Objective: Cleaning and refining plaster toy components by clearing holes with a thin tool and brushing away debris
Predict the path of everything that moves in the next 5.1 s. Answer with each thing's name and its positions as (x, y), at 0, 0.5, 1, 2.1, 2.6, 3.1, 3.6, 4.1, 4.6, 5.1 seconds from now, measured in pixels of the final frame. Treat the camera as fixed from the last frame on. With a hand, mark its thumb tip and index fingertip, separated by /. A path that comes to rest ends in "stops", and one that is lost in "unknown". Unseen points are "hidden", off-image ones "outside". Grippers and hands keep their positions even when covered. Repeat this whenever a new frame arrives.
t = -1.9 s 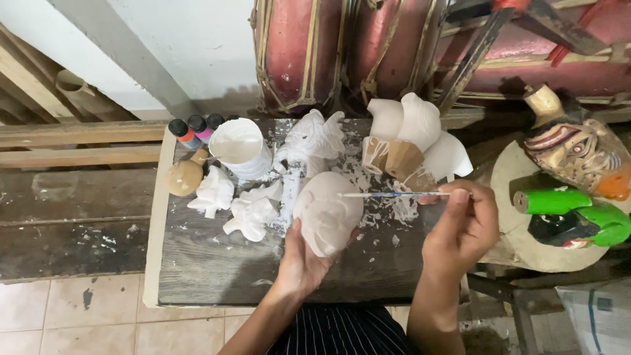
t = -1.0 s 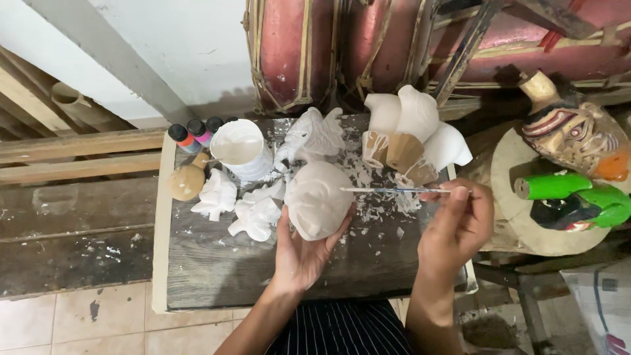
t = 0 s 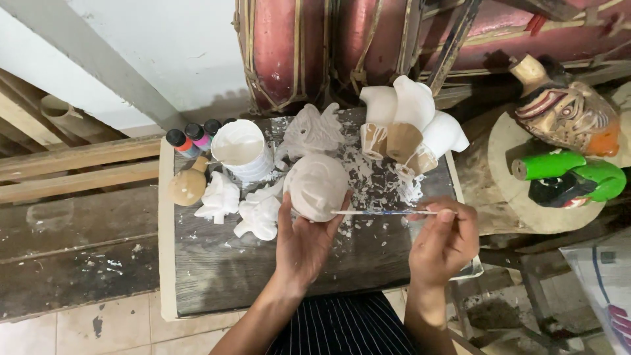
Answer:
thin paintbrush: (385, 212) (380, 219) (378, 229) (374, 231) (378, 227) (417, 196) (254, 129) (246, 139) (363, 155) (374, 208)
large round white puppet head: (317, 186) (316, 186) (320, 186) (328, 190) (329, 189) (322, 191) (301, 203) (321, 194) (333, 194) (337, 193)
left hand: (282, 189)/(325, 184) (288, 182)/(317, 184) (299, 177)/(316, 187) (317, 191)/(328, 183) (318, 192)/(322, 180) (317, 190)/(303, 190) (322, 235)/(268, 184) (329, 225)/(294, 175) (340, 225)/(308, 175) (344, 221)/(310, 173)
right hand: (451, 211)/(434, 211) (432, 223)/(418, 224) (423, 242)/(408, 236) (411, 246)/(406, 238) (422, 245)/(415, 238) (489, 213)/(475, 208) (266, 104)/(264, 113) (243, 137)/(242, 137) (414, 130)/(406, 133) (416, 198)/(403, 203)

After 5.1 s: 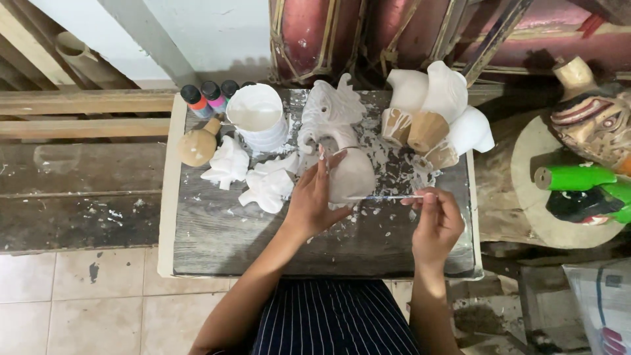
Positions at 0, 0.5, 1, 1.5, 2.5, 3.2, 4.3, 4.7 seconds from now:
thin paintbrush: (386, 197) (384, 200) (391, 199) (387, 196) (382, 194) (387, 192) (399, 187) (417, 180)
left hand: (353, 206)/(326, 152) (352, 206)/(327, 152) (354, 205)/(329, 153) (354, 205)/(334, 154) (352, 203)/(329, 150) (352, 202)/(335, 150) (351, 208)/(338, 158) (357, 207)/(346, 164)
right hand: (432, 193)/(418, 196) (433, 197)/(421, 200) (441, 198)/(430, 198) (430, 193)/(419, 194) (422, 188)/(410, 190) (431, 183)/(419, 187) (440, 175)/(428, 179) (475, 177)/(464, 174)

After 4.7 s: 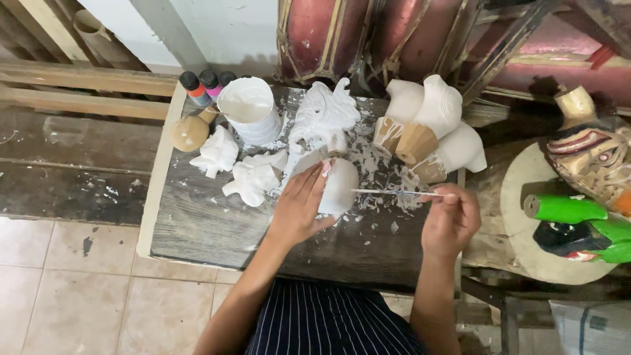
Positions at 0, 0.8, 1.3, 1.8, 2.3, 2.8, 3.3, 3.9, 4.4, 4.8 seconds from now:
thin paintbrush: (398, 192) (451, 210) (469, 218) (469, 215) (461, 215) (453, 209) (423, 206) (368, 207) (347, 213) (325, 208)
large round white puppet head: (335, 186) (361, 195) (389, 195) (394, 201) (397, 203) stops
left hand: (335, 212)/(326, 166) (366, 220)/(378, 209) (388, 205)/(410, 218) (398, 228)/(419, 233) (401, 241)/(411, 221) (388, 233)/(376, 184) (321, 212)/(320, 191) (215, 181)/(185, 157) (217, 176)/(188, 155) (208, 172)/(198, 151)
right hand: (455, 196)/(446, 192) (509, 222)/(499, 223) (529, 239)/(517, 234) (525, 238)/(516, 235) (513, 232)/(502, 230) (506, 225)/(496, 220) (473, 218)/(461, 216) (420, 217)/(412, 217) (394, 231)/(387, 231) (362, 217)/(359, 213)

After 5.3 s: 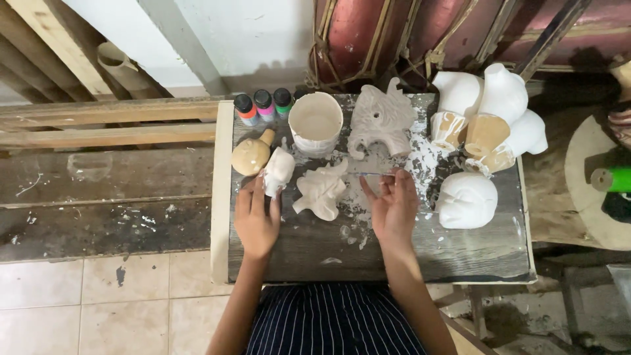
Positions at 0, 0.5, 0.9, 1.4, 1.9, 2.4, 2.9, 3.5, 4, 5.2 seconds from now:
thin paintbrush: (367, 175) (344, 166) (339, 168) (327, 170) (315, 169) (385, 173) (417, 187) (398, 226) (465, 202) (320, 113)
small white carved puppet head: (278, 171) (270, 181) (264, 186) (248, 192) (231, 197) (262, 200) (362, 202) (386, 196) (384, 193) (376, 189)
white carved puppet head with curved crest: (321, 190) (321, 190) (321, 190) (309, 196) (301, 196) stops
left hand: (275, 191)/(263, 177) (255, 193)/(263, 189) (248, 202)/(258, 196) (232, 210)/(243, 203) (216, 216)/(226, 209) (249, 221)/(259, 208) (347, 217)/(353, 209) (374, 211)/(381, 210) (380, 199)/(376, 196) (360, 216)/(355, 205)
right hand: (400, 172)/(394, 171) (387, 163)/(382, 163) (387, 165)/(382, 166) (373, 165)/(366, 165) (360, 161)/(353, 162) (417, 180)/(414, 180) (454, 190)/(449, 185) (452, 234)/(438, 230) (535, 207)/(521, 204) (324, 105)/(325, 110)

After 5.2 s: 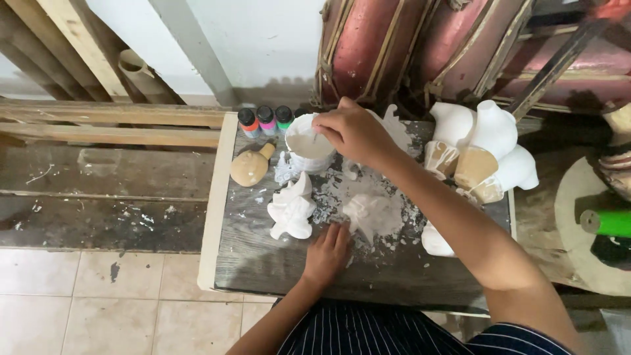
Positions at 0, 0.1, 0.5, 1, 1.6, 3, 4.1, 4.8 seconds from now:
thin paintbrush: (315, 135) (315, 137) (317, 138) (408, 154) (403, 197) (414, 195) (415, 201) (415, 207)
left hand: (349, 237)/(345, 226) (349, 239)/(345, 225) (344, 239)/(347, 222) (348, 227)/(348, 212) stops
right hand: (320, 128)/(321, 133) (316, 133)/(314, 139) (320, 131)/(319, 137) (461, 141)/(445, 145) (438, 192)/(427, 190) (454, 191)/(440, 193) (450, 198)/(437, 200) (448, 205)/(435, 207)

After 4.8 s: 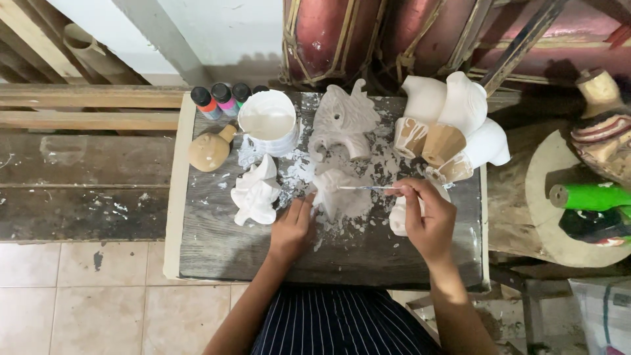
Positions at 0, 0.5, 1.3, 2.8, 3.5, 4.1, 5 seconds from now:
thin paintbrush: (373, 187) (365, 190) (355, 190) (373, 185) (377, 182) (368, 193) (361, 195)
right hand: (407, 184)/(393, 187) (401, 188)/(388, 190) (390, 192)/(378, 193) (410, 185)/(396, 187) (413, 181)/(400, 182) (403, 195)/(392, 196) (395, 200)/(382, 199)

